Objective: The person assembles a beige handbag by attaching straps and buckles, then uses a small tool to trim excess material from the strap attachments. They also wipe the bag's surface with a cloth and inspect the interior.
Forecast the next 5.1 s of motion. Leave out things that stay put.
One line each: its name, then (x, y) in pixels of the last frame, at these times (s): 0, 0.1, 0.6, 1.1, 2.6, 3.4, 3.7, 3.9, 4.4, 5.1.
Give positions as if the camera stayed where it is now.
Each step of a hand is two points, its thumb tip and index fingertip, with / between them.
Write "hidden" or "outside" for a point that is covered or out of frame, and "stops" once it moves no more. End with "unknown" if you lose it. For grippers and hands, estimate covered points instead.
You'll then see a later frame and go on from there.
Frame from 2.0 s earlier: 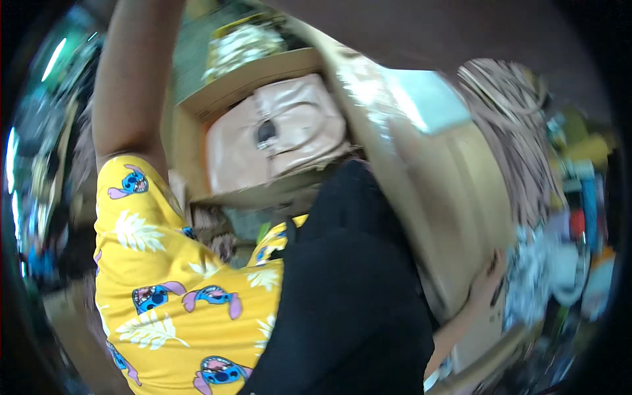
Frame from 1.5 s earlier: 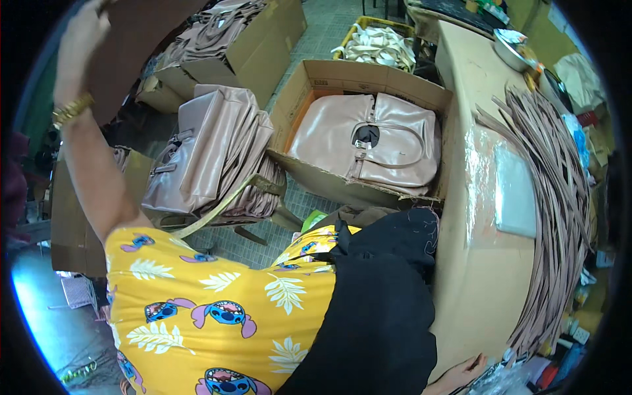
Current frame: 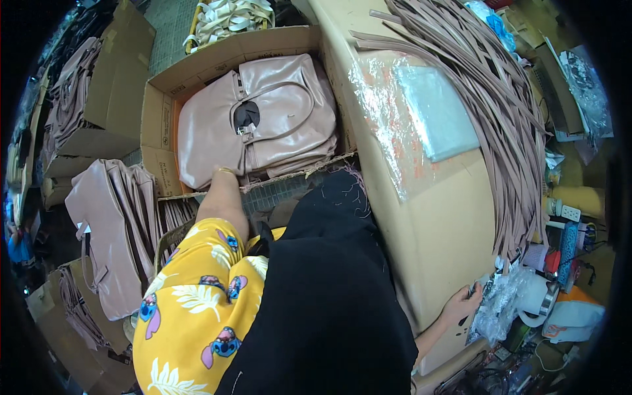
beige handbag with buckled straps: (252, 118) (250, 117) (392, 4) (487, 260) (482, 275) (478, 270) (480, 270) (484, 270) (488, 265) (491, 259)
black thread snips: (468, 299) (468, 299) (468, 299) (466, 326) (414, 279) (427, 272) (421, 268) (418, 265) (419, 281) (433, 288)
left hand: (226, 158)/(227, 161) (219, 151)/(221, 153) (392, 81)/(383, 39) (401, 241)/(410, 241) (410, 268)/(407, 262) (417, 252)/(417, 248) (420, 251)/(419, 247) (417, 262)/(409, 256) (420, 261)/(433, 251) (426, 267)/(429, 266)
right hand: (469, 290)/(479, 284) (468, 291)/(478, 286) (469, 289)/(479, 283) (473, 322)/(471, 319) (410, 281)/(423, 282) (424, 274)/(436, 270) (419, 274)/(430, 270) (418, 271)/(430, 268) (419, 274)/(421, 267) (427, 281)/(427, 273)

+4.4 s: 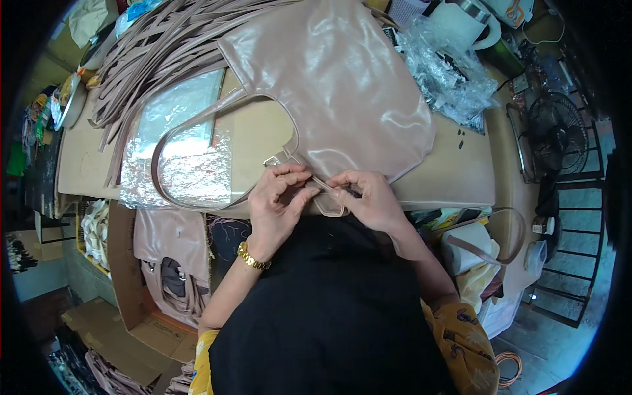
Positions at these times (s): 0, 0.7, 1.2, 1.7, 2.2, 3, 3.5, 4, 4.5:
beige handbag with buckled straps: (351, 99) (345, 92) (339, 90) (331, 92) (326, 84) (312, 85) (307, 81) (307, 81) (312, 81)
black thread snips: (348, 190) (365, 174) (370, 181) (361, 194) (355, 197) (342, 181) (325, 179) (334, 183) (324, 188)
left hand: (312, 191)/(304, 172) (327, 182)/(325, 181) (335, 188)/(331, 182) (328, 192)/(333, 185) (330, 179)/(325, 178) (303, 180)/(295, 180) (302, 185)/(297, 185) (298, 177)/(290, 180) (296, 175)/(288, 181)
right hand: (333, 193)/(330, 184) (346, 186)/(343, 177) (353, 187)/(355, 167) (365, 203)/(364, 181) (346, 200)/(352, 182) (348, 189)/(343, 169) (333, 186)/(332, 170) (338, 192)/(337, 174) (336, 190)/(333, 179)

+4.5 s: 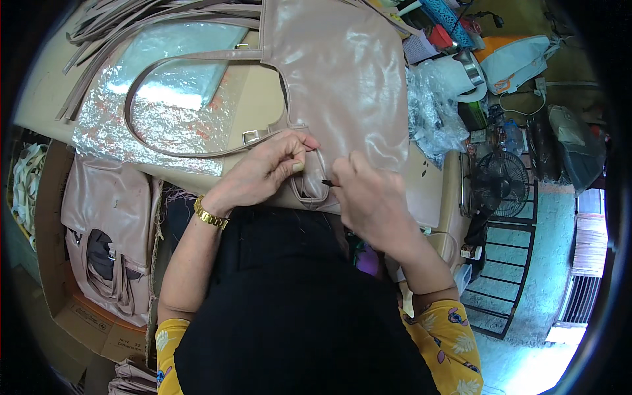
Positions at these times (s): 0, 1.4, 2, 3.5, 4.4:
beige handbag with buckled straps: (343, 81) (342, 105) (340, 114) (346, 97) (346, 91)
black thread snips: (332, 184) (315, 186) (318, 158) (328, 159) (339, 173)
left hand: (301, 164)/(292, 168) (291, 182)/(298, 177) (228, 194)/(223, 214) (306, 200)/(302, 157) (315, 206)/(304, 159)
right hand: (340, 188)/(345, 177) (301, 192)/(294, 181) (307, 155)/(307, 148) (310, 171)/(308, 173) (327, 179)/(330, 166)

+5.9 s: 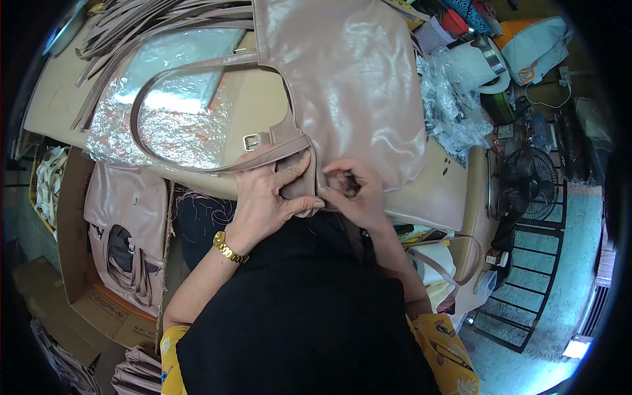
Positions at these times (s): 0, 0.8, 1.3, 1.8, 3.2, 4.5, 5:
beige handbag with buckled straps: (351, 87) (352, 89) (351, 94) (351, 98) (364, 91) (356, 97) (359, 96)
black thread snips: (348, 182) (334, 249) (323, 172) (332, 168) (372, 194) (374, 202) (375, 196)
left hand: (317, 207)/(306, 158) (312, 228)/(306, 161) (281, 200)/(266, 215) (297, 216)/(300, 195) (344, 174)/(347, 167) (339, 187)/(348, 171) (341, 183)/(342, 179)
right hand: (322, 188)/(326, 172) (320, 241)/(329, 242) (304, 167)/(313, 176) (311, 167)/(317, 173) (344, 196)/(349, 192) (347, 203)/(347, 195) (359, 201)/(370, 184)

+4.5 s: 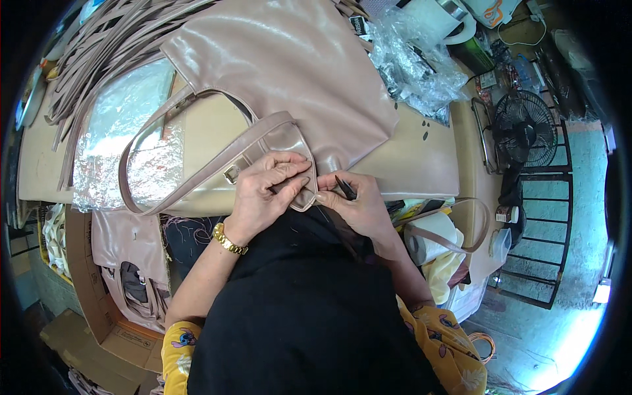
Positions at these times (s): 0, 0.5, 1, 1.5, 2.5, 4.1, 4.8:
beige handbag with buckled straps: (301, 84) (302, 82) (297, 79) (294, 85) (302, 87) (305, 80) (263, 87)
black thread snips: (346, 188) (341, 182) (318, 175) (342, 176) (348, 181) (341, 167) (329, 229)
left hand: (303, 181)/(307, 163) (303, 177)/(303, 173) (307, 179)/(301, 176) (258, 175)/(260, 172) (263, 203)/(265, 192) (313, 200)/(319, 151) (142, 126)/(162, 83)
right hand: (316, 196)/(317, 186) (324, 191)/(333, 170) (328, 182)/(330, 171) (342, 180)/(346, 159) (326, 183)/(326, 182) (342, 180)/(338, 169) (336, 206)/(317, 192)

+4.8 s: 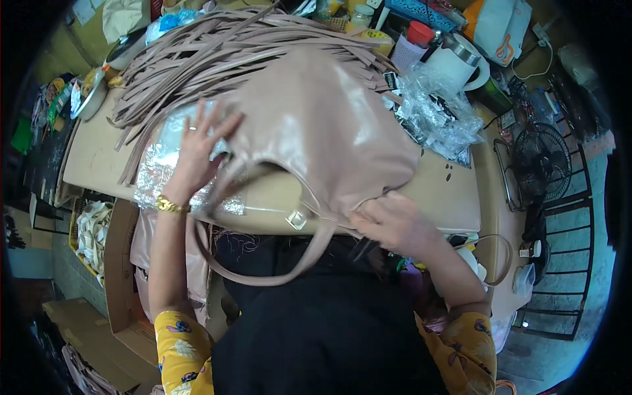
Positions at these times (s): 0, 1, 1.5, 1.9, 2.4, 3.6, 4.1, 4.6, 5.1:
beige handbag with buckled straps: (321, 133) (302, 155) (283, 157) (265, 159) (260, 164) (271, 164) (255, 161) (288, 118) (300, 117)
black thread snips: (363, 247) (326, 175) (296, 128) (299, 130) (309, 143) (266, 214) (315, 160) (333, 88) (406, 148)
left hand: (218, 148)/(240, 118) (254, 155)/(242, 158) (207, 135)/(224, 119) (224, 217)/(236, 211) (257, 211)/(252, 197) (235, 227)/(243, 231) (309, 201)/(302, 184) (312, 167)/(313, 138) (366, 124)/(352, 135)
right hand: (370, 229)/(356, 216) (336, 172)/(327, 162) (306, 130)/(302, 122) (289, 144)/(303, 137) (301, 157)/(307, 147) (269, 222)/(269, 208) (322, 163)/(317, 151) (322, 98)/(331, 89) (380, 148)/(389, 131)

